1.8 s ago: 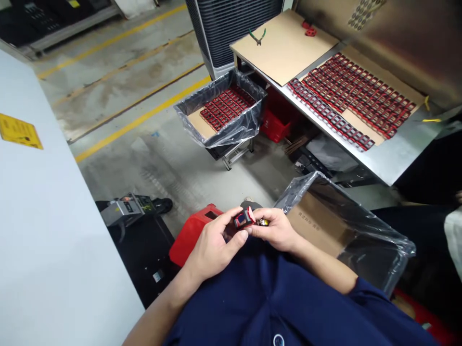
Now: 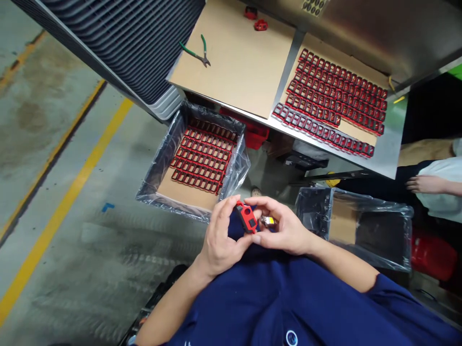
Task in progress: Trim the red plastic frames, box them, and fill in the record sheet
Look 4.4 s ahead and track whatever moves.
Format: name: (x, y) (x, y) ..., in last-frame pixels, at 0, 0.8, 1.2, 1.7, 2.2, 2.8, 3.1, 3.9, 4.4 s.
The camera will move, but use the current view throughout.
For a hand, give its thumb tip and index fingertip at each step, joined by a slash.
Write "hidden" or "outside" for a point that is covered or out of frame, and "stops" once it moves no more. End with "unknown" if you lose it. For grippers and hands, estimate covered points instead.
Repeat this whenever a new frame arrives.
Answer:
red and black plastic frame: (248, 218) (303, 151) (348, 103) (348, 93) (326, 101) (325, 103) (327, 100) (316, 106) (305, 132)
small yellow trimming knife: (268, 221) (340, 105) (402, 41) (393, 43) (384, 44) (390, 45) (382, 53) (353, 67) (341, 90)
left hand: (253, 230)/(236, 197) (292, 168)/(290, 120) (331, 126)/(356, 65) (325, 121)/(352, 44) (310, 124)/(325, 68) (306, 113)/(325, 92) (314, 111)/(343, 69) (325, 112)/(318, 97) (304, 140)/(307, 126)
right hand: (252, 241)/(244, 204) (304, 137)/(298, 144) (350, 97)/(342, 109) (353, 81)/(335, 107) (336, 99)/(328, 108) (335, 110)/(332, 100) (336, 106)/(324, 104) (326, 100)/(310, 116) (310, 118)/(302, 131)

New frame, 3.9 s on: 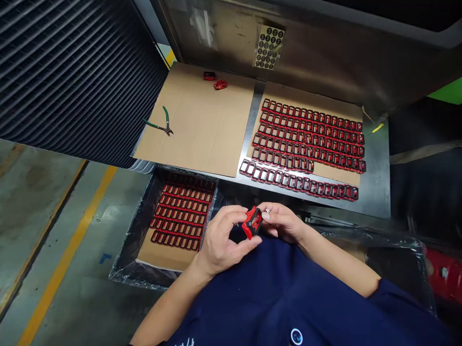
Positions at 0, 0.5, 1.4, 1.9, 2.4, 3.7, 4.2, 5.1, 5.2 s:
red and black plastic frame: (252, 222) (253, 236) (263, 168) (295, 166) (301, 188) (302, 196) (302, 197) (298, 199) (298, 199)
small yellow trimming knife: (268, 210) (261, 219) (355, 197) (358, 194) (361, 192) stops
left hand: (259, 237)/(248, 221) (253, 245)/(252, 233) (271, 172)/(263, 164) (300, 175)/(288, 157) (306, 201)/(299, 179) (297, 183)/(306, 198) (305, 207)/(312, 177) (302, 217)/(300, 182) (302, 217)/(297, 183)
right hand: (262, 216)/(255, 218) (255, 222)/(254, 225) (365, 192)/(365, 188) (358, 186)/(358, 186) (309, 195)/(304, 201) (303, 194)/(301, 197) (307, 196)/(299, 199) (310, 199)/(302, 204) (310, 198)/(303, 204)

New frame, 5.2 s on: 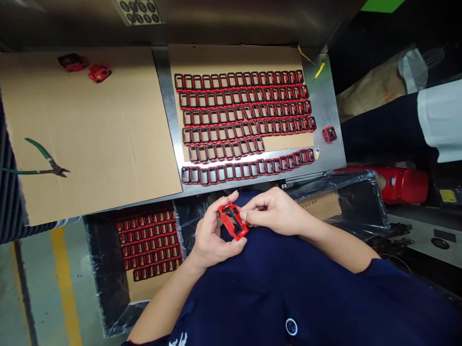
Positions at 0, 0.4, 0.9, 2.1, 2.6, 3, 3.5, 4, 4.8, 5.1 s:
red and black plastic frame: (233, 221) (211, 208) (164, 182) (176, 171) (165, 176) (114, 301) hidden hidden hidden hidden
bunch of red plastic frames: (195, 175) (195, 175) (195, 175) (189, 173) (177, 175) (129, 288) (130, 296) (178, 280) (188, 279) (188, 279)
bunch of red plastic frames: (302, 158) (302, 158) (302, 158) (302, 152) (305, 149) (256, 190) (165, 266) (161, 275) (148, 302) (158, 297)
left hand: (244, 239)/(228, 200) (225, 218)/(206, 193) (167, 186)/(158, 173) (192, 175)/(185, 175) (180, 179)/(177, 183) (132, 286)/(133, 290) (133, 296)/(138, 292) (181, 284)/(177, 282) (187, 297)/(184, 291) (196, 310)/(193, 303)
right hand: (245, 217)/(241, 223) (264, 188)/(260, 189) (298, 160)/(302, 158) (291, 159)/(294, 156) (300, 153)/(303, 155) unknown

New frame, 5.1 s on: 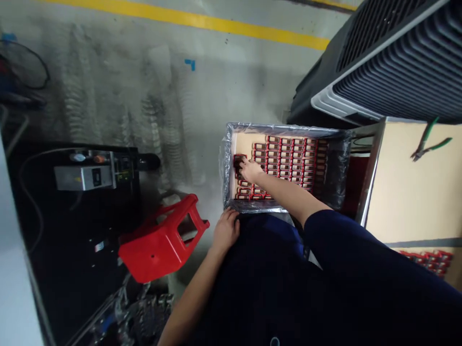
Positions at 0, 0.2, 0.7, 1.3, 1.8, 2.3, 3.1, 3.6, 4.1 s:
bunch of red plastic frames: (240, 166) (241, 168) (249, 157) (255, 139) (260, 141) hidden hidden hidden hidden
left hand: (237, 220)/(241, 213) (236, 218)/(241, 212) (246, 183)/(239, 167) (250, 181)/(241, 167) (249, 182)/(242, 168) (276, 183)/(274, 168) (370, 335)/(366, 326) (369, 339)/(366, 318) (360, 335)/(365, 321)
right hand: (242, 174)/(242, 174) (243, 178)/(244, 176) (246, 164)/(247, 159) (257, 142)/(257, 140) (262, 145)/(264, 141) (298, 229)/(294, 223) (362, 337)/(365, 335) (346, 338)/(350, 334) (346, 337)/(347, 331)

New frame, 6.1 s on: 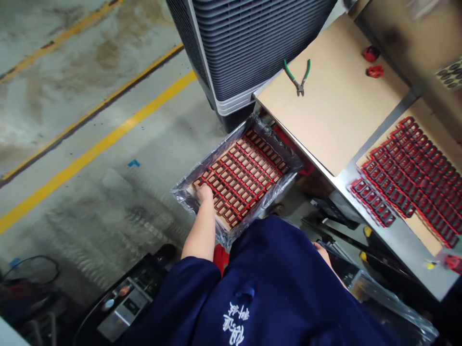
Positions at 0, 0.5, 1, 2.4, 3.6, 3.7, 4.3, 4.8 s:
bunch of red plastic frames: (374, 204) (374, 204) (374, 204) (381, 203) (198, 193) (198, 195) (197, 199) (200, 201)
red and black plastic frame: (387, 217) (387, 217) (387, 217) (387, 214) (304, 219) (304, 218) (283, 220) (207, 207)

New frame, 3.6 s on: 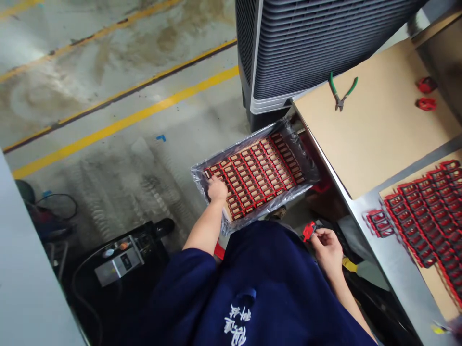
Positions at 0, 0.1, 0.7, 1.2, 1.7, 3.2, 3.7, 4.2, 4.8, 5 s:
red and black plastic frame: (310, 231) (310, 230) (289, 225) (217, 194) (221, 205) (218, 196) hidden hidden hidden hidden
red and black plastic frame: (386, 229) (386, 229) (386, 229) (386, 229) (386, 229) (262, 211) (237, 220) (230, 216) stops
left hand: (222, 182)/(215, 179) (224, 185)/(218, 183) (222, 186)/(217, 185) (207, 236)/(206, 236) (202, 247)/(203, 242) (236, 210)/(231, 206) (231, 209)/(229, 203) (229, 206)/(226, 201) stops
right hand: (310, 233)/(317, 232) (311, 232)/(316, 232) (290, 223)/(294, 225) (214, 197)/(219, 193) (218, 212)/(222, 209) (266, 221)/(266, 219) (238, 226)/(240, 221) (231, 225)/(232, 220) (229, 223)/(231, 218) (228, 223)/(230, 218)

